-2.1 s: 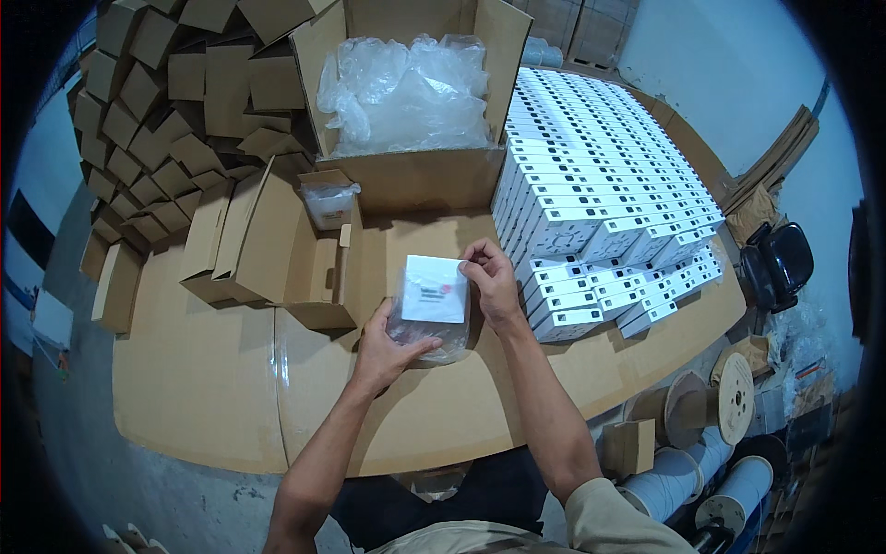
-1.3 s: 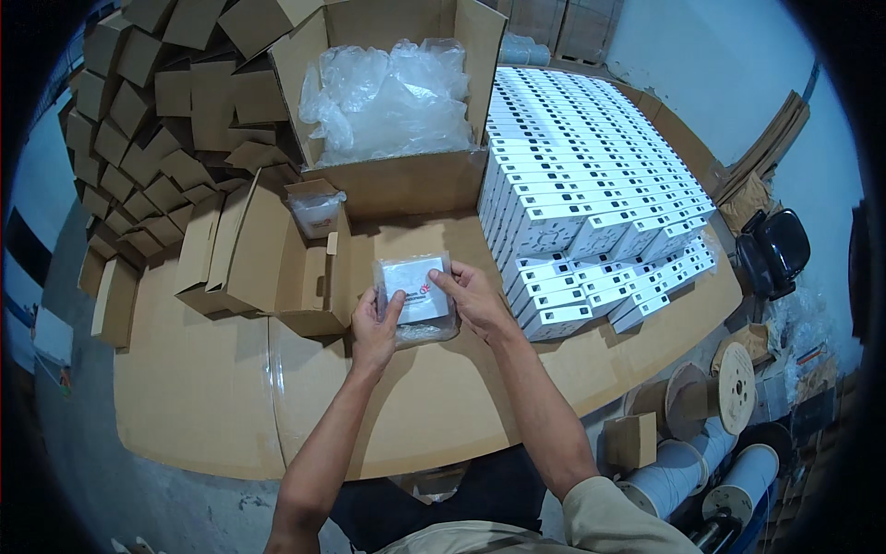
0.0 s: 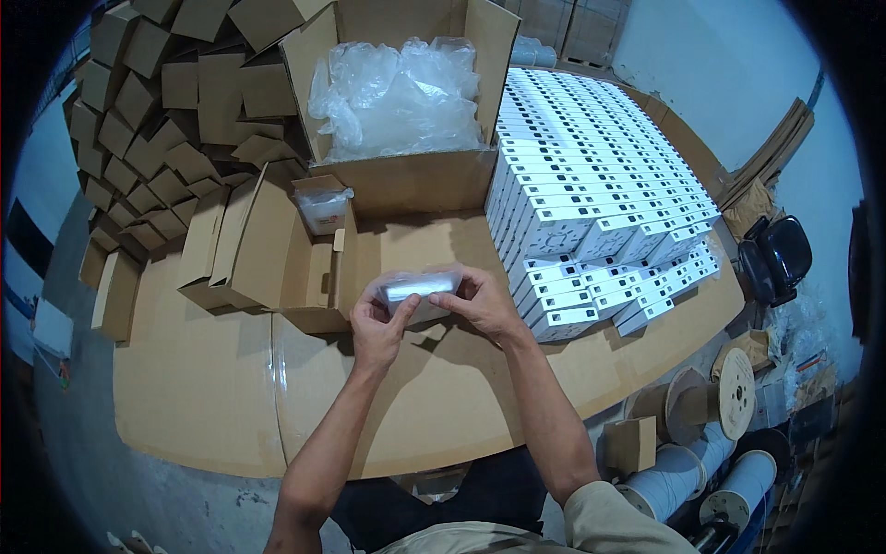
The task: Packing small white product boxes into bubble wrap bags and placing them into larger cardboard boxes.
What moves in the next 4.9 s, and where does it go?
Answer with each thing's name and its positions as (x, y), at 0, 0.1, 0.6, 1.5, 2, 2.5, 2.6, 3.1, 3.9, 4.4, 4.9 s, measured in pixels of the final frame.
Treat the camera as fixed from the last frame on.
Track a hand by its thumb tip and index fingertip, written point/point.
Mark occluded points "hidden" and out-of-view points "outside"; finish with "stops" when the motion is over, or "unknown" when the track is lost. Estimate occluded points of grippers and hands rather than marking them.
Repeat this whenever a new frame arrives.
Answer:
small white product box: (419, 296) (421, 298) (424, 302) (424, 298) (437, 297) (426, 297) (426, 298) (418, 271) (329, 192) (323, 198) (322, 213)
clear plastic bag: (418, 295) (419, 297) (421, 296) (420, 295) (431, 296) (425, 299) (425, 300) (414, 273) (325, 191) (321, 198) (319, 209)
left hand: (414, 295)/(400, 273) (416, 298)/(408, 282) (403, 292)/(395, 293) (399, 279)/(383, 274) (420, 294)/(416, 279) (419, 296)/(406, 276) (420, 298)/(406, 277) (414, 350)/(378, 303) (418, 394)/(400, 360) stops
right hand: (432, 295)/(426, 274) (434, 299)/(427, 281) (442, 286)/(443, 286) (435, 294)/(431, 277) (436, 293)/(432, 275) (438, 293)/(436, 278) (439, 295)/(437, 279) (443, 276)/(440, 259) (361, 189)/(358, 174) (349, 189)/(343, 176) (343, 208)/(335, 201)

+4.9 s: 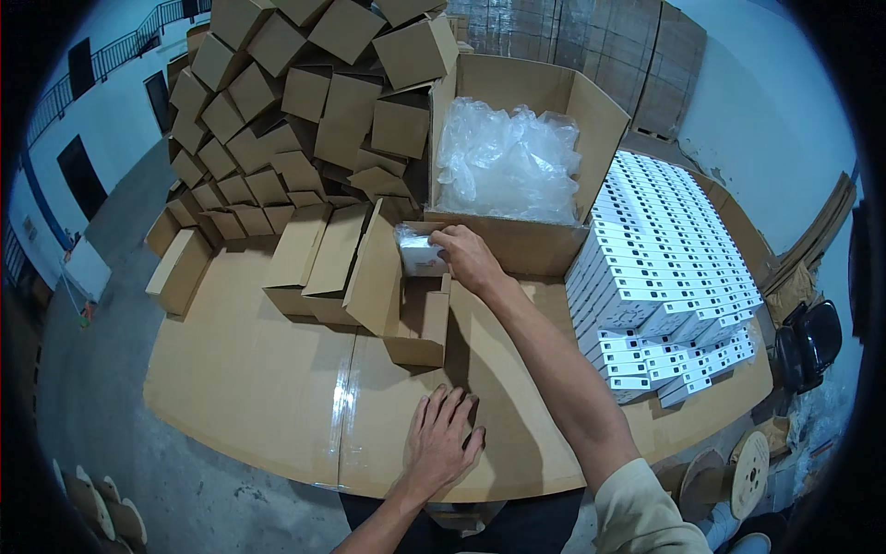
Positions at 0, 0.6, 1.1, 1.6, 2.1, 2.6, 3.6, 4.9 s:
small white product box: (685, 388) (685, 388) (685, 388) (685, 388) (685, 388) (678, 400) (543, 403) (512, 314)
left hand: (479, 432)/(470, 401) (480, 431)/(471, 400) (479, 429)/(472, 397) (481, 369)/(478, 339) (477, 349)/(478, 323) (474, 349)/(476, 323) (482, 348)/(484, 334) (479, 326)/(481, 307)
right hand: (440, 254)/(434, 245) (435, 256)/(431, 252) (437, 273)/(437, 243) (554, 331)/(575, 287) (682, 398)/(705, 370) (680, 416)/(693, 389) (551, 414)/(552, 392) (520, 331)/(534, 310)

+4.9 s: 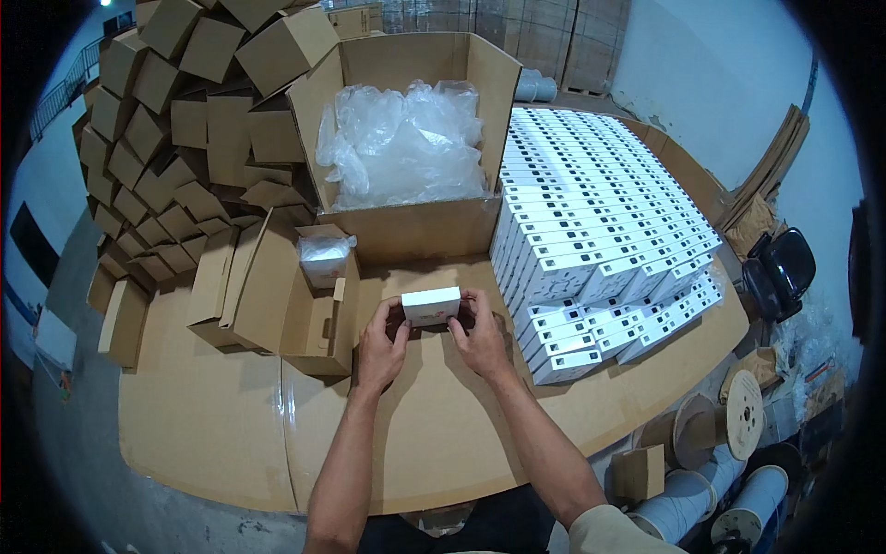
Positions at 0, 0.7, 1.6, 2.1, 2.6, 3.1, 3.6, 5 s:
clear plastic bag: hidden hidden (361, 113) (361, 62) (436, 350) (426, 378) (433, 374) (434, 402)
left hand: (406, 322)/(404, 302) (399, 290)/(398, 265) (389, 113)/(378, 111) (347, 41)/(339, 48) (387, 331)/(393, 316) (398, 343)/(406, 346) (384, 340)/(395, 357) (426, 356)/(425, 352)
right hand: (452, 320)/(463, 295) (471, 327)/(471, 299) (466, 325)/(468, 305) (465, 324)/(467, 300) (471, 334)/(466, 320) (444, 350)/(442, 339) (453, 346)/(459, 329) (459, 390)/(449, 394)

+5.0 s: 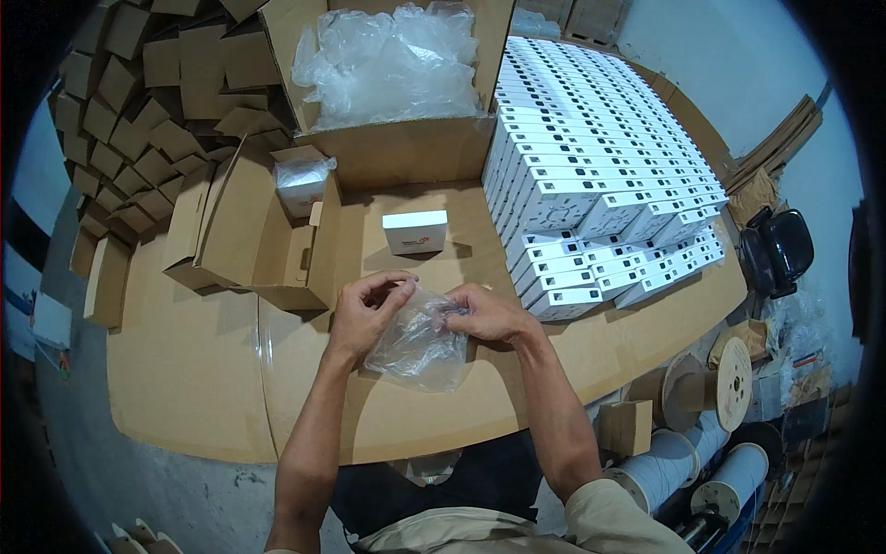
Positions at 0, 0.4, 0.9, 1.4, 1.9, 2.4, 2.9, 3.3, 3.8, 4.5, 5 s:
small white product box: (415, 233) (415, 233) (415, 233) (415, 233) (415, 233) (415, 233) (397, 212) (403, 210) stops
clear plastic bag: (418, 338) (420, 322) (407, 301) (408, 306) (400, 275) (397, 273) (402, 274) (404, 274) (408, 276) (408, 274) (415, 273)
left hand: (409, 286)/(409, 283) (384, 274)/(386, 279) (361, 267)/(368, 275) (368, 275)/(370, 268) (376, 267)/(383, 271) (366, 267)/(372, 275) (366, 269)/(376, 274) (368, 269)/(377, 274) (376, 270)/(380, 279) (376, 269)/(382, 280) (356, 264)/(369, 279)
right hand: (445, 325)/(434, 329) (436, 281)/(430, 284) (443, 274)/(440, 237) (436, 288)/(432, 268) (431, 262)/(426, 277) (456, 218)/(443, 225) (413, 222)/(436, 204) (416, 221)/(432, 194) (415, 239)/(423, 209) (439, 246)/(453, 209) (453, 243)/(446, 261)

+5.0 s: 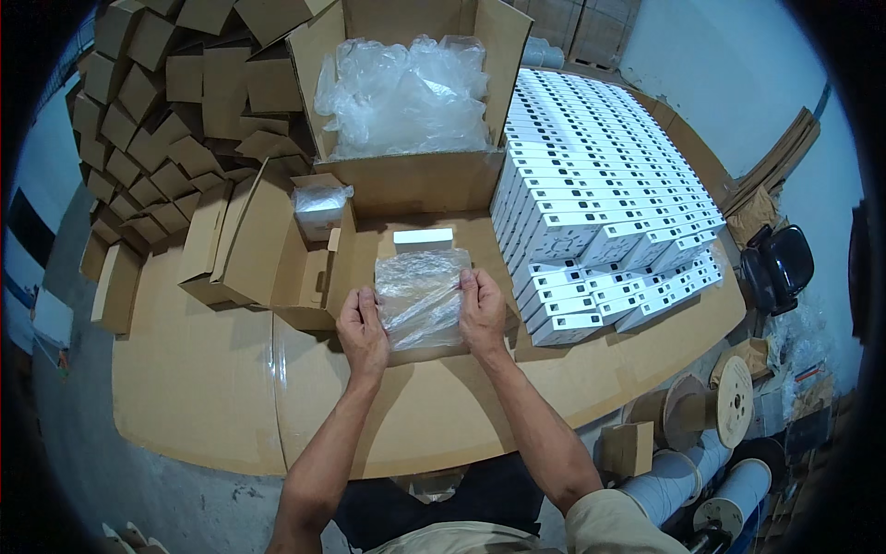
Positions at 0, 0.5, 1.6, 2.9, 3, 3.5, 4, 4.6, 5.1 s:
small white product box: (424, 245) (424, 245) (424, 245) (424, 245) (424, 245) (424, 245) (423, 240) (425, 225) (413, 266)
left hand: (366, 289)/(378, 304) (414, 307)/(404, 294) (412, 311)/(400, 295) (430, 336)/(410, 304) (430, 334)/(411, 305) (423, 330)/(408, 302) (423, 328)/(409, 305) (420, 327)/(406, 312) (421, 329)/(407, 313)
right hand: (459, 271)/(452, 288) (447, 278)/(440, 280) (429, 293)/(434, 281) (406, 283)/(403, 275) (408, 265)/(404, 260) (473, 233)/(457, 224) (430, 255)/(436, 222) (452, 233)/(465, 227) (443, 247)/(451, 245)

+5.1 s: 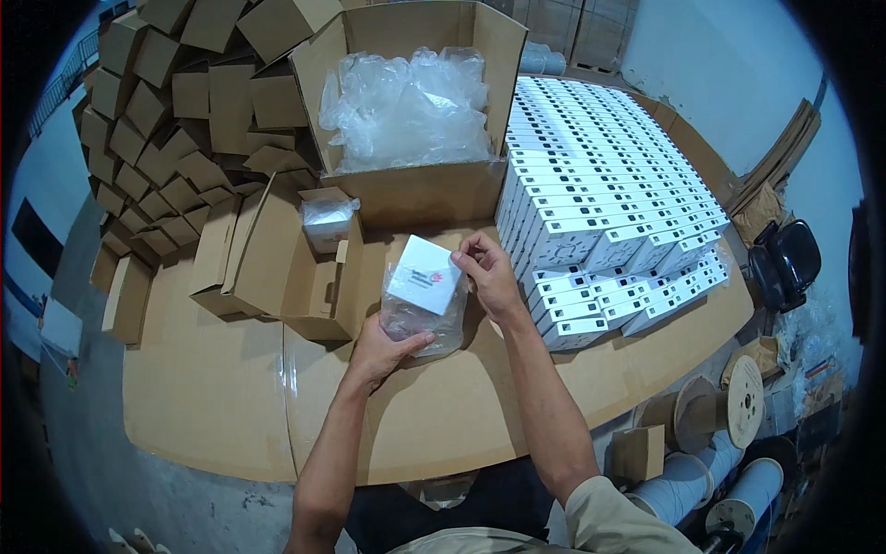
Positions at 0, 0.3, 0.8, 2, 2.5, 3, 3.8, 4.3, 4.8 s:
small white product box: (425, 274) (431, 288) (419, 278) (431, 296) (436, 305) (436, 304) (446, 303) (434, 302) (422, 300)
clear plastic bag: (422, 313) (424, 313) (416, 302) (427, 290) (433, 297) (430, 296) (437, 301) (431, 302) (425, 299)
left hand: (434, 337)/(419, 321) (435, 336)/(422, 315) (404, 298)/(407, 290) (419, 285)/(421, 280) (417, 288)/(415, 285) (412, 284)/(402, 278) (428, 305)/(430, 289) (428, 300)/(415, 280) (426, 317)/(405, 288)
right hand: (454, 255)/(462, 254) (452, 257)/(458, 259) (432, 286)/(430, 281) (445, 290)/(442, 269) (451, 290)/(454, 289) (451, 287)/(445, 271) (446, 298)/(445, 288) (448, 292)/(444, 283) (451, 289)/(442, 273)

